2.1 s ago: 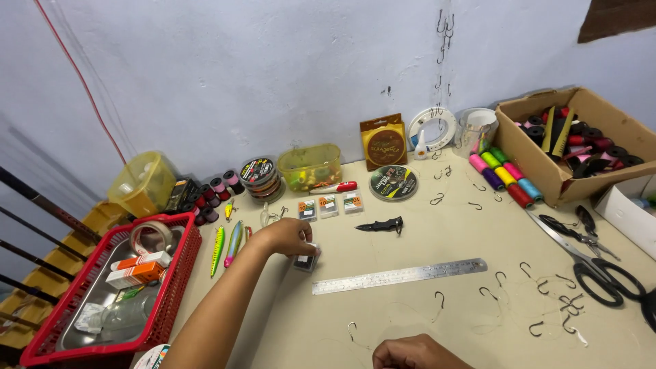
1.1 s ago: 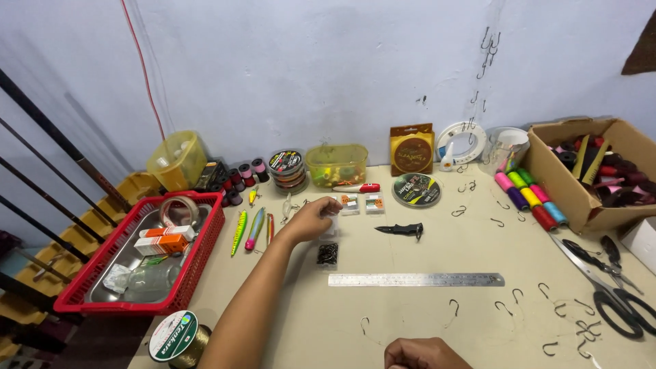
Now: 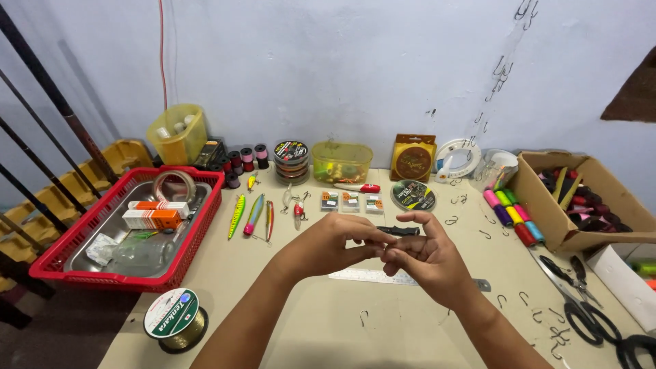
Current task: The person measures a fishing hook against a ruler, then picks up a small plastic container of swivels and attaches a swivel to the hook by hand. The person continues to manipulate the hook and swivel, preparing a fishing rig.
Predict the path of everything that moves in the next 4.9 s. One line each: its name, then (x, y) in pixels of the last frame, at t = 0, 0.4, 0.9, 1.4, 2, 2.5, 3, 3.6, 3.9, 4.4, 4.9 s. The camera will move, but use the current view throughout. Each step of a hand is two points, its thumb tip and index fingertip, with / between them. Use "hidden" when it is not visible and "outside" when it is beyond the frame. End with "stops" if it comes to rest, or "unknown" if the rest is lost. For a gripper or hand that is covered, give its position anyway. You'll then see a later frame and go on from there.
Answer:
fishing line with hooks: (387, 249) (387, 256) (384, 249) (383, 242) (399, 256) (399, 256) stops
left hand: (380, 254)/(392, 243) (383, 254)/(390, 250) (379, 239)/(379, 246) (380, 236)/(375, 239) (328, 256)/(334, 238) (327, 224)/(328, 223) (338, 253)/(331, 225) (332, 230)/(339, 233) (331, 234)/(336, 235) (325, 232)/(335, 236) (323, 231)/(328, 235)
right hand: (392, 257)/(397, 220) (392, 259)/(394, 222) (388, 247)/(390, 221) (386, 246)/(382, 241) (402, 254)/(402, 259) (402, 254)/(401, 260) (404, 256)/(402, 262) (403, 257)/(403, 260) stops

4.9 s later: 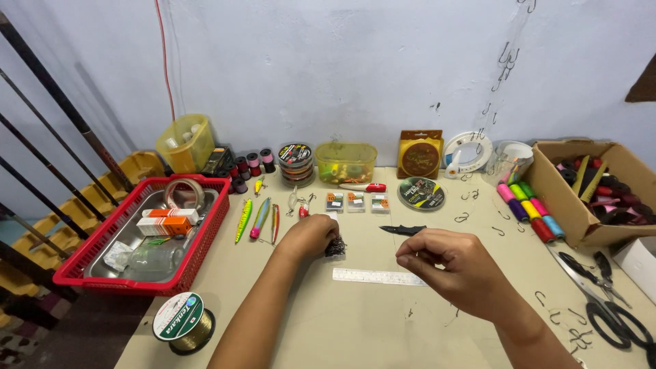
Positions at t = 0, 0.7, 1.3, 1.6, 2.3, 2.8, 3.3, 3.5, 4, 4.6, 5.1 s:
fishing line with hooks: (398, 259) (398, 259) (401, 260) (402, 260) (402, 249) (392, 210) (396, 214) (401, 215) (392, 218) (390, 232) (390, 233)
small dark metal hook: hidden hidden hidden hidden (342, 215) (377, 206) (389, 217) (394, 218) (381, 208) (389, 217) (389, 218)
left hand: (327, 233)/(333, 238) (329, 227)/(341, 229) (338, 241)/(357, 237) (333, 239)/(354, 239) (338, 217)/(349, 215) (373, 208)/(360, 198) (383, 224)/(389, 222) (385, 219)/(390, 205) (379, 213)/(379, 213) (384, 219)/(380, 220) (386, 219)/(382, 220)
right hand: (401, 258)/(402, 263) (402, 259)/(402, 262) (404, 258)/(406, 264) (404, 259)/(405, 265) (404, 249)/(405, 254) (397, 204)/(393, 206) (402, 210)/(399, 207) (406, 211)/(405, 209) (401, 215)/(399, 214) (397, 219)/(396, 219) (396, 222)/(395, 223)

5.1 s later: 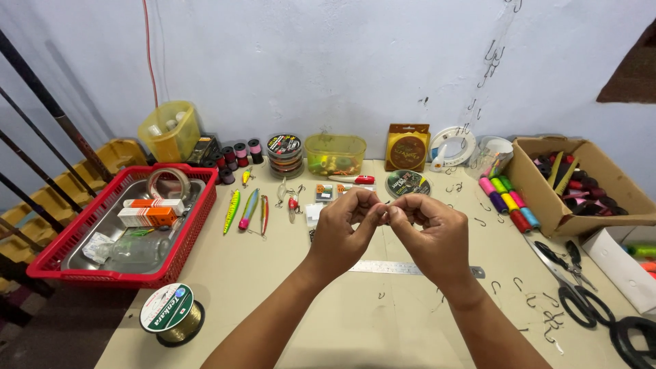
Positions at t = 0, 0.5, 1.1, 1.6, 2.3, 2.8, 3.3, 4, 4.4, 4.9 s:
left hand: (383, 206)/(379, 207) (382, 206)/(381, 207) (383, 207)/(382, 208) (384, 208)/(383, 210) (376, 205)/(377, 201) (376, 208)/(376, 204) (372, 207)/(371, 207) (369, 204)/(366, 205) (369, 206)/(369, 205) (375, 214)/(385, 201)

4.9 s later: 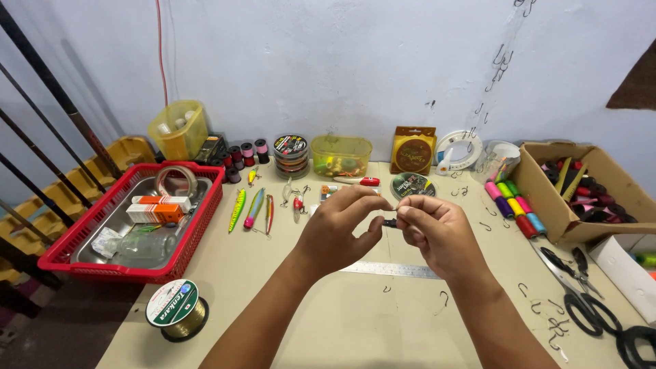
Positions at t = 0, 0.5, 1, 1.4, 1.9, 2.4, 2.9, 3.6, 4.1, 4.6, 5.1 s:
fishing line with hooks: (395, 217) (392, 215) (387, 215) (386, 221) (379, 228) (364, 225) (375, 217) (346, 265) stops
small dark metal hook: (396, 210) (391, 210) (383, 208) (366, 201) (367, 212) (363, 290) (361, 289) (368, 291) stops
left hand: (381, 215)/(391, 203) (379, 211)/(382, 210) (374, 207)/(377, 203) (355, 196)/(360, 193) (356, 203)/(362, 202) (357, 207)/(361, 206) (377, 211)/(376, 188) (327, 261)/(329, 260) stops
right hand: (402, 210)/(397, 211) (398, 212)/(393, 211) (395, 216)/(390, 211) (392, 219)/(386, 215) (382, 229)/(372, 227) (381, 219)/(371, 209) (378, 216)/(377, 214) (357, 260)/(355, 258) (362, 262)/(360, 259) stops

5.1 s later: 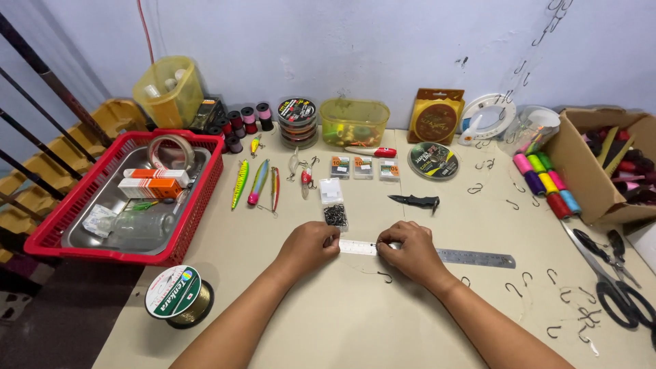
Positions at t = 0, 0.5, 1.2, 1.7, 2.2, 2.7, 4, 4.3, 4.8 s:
fishing line with hooks: (363, 247) (363, 247) (362, 247) (402, 206) (406, 212) (403, 210) (406, 212) (412, 214) (414, 218)
small dark metal hook: (384, 276) (385, 276) (386, 277) hidden hidden hidden (418, 231) (424, 233) (428, 239)
left hand: (337, 241)/(338, 240) (337, 241)/(336, 242) (335, 242)/(338, 237) (380, 210)/(386, 209) (392, 213)/(396, 213) (389, 211)/(392, 208) (396, 206)/(401, 204) (404, 207)/(407, 205) (409, 211)/(413, 211)
right hand: (378, 245)/(378, 241) (379, 245)/(378, 242) (380, 244)/(379, 240) (424, 201)/(421, 199) (427, 218)/(421, 181) (418, 211)/(411, 214) (409, 210)/(404, 204) (416, 212)/(410, 208) (420, 219)/(414, 220)

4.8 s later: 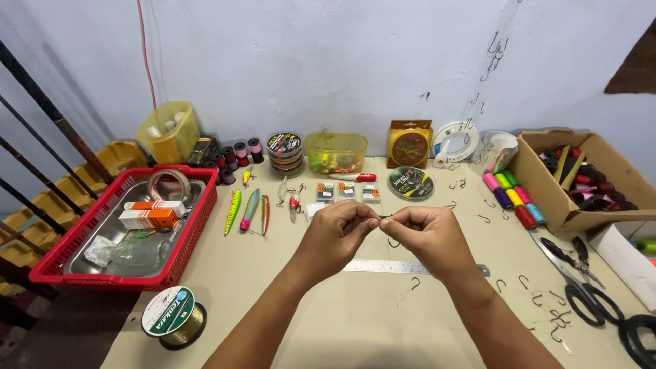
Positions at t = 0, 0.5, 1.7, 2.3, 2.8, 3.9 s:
small dark metal hook: (394, 243) (392, 248) (387, 203) (382, 212) (377, 219) (376, 227)
left hand: (374, 219)/(378, 219) (373, 226)/(376, 227) (378, 227)/(378, 227) (372, 222)/(375, 219) (371, 231)/(374, 229) (372, 231)/(371, 230)
right hand: (386, 227)/(382, 228) (385, 232)/(382, 233) (391, 216)/(387, 205) (390, 226)/(385, 205) (389, 234)/(378, 215) (380, 236)/(377, 205)

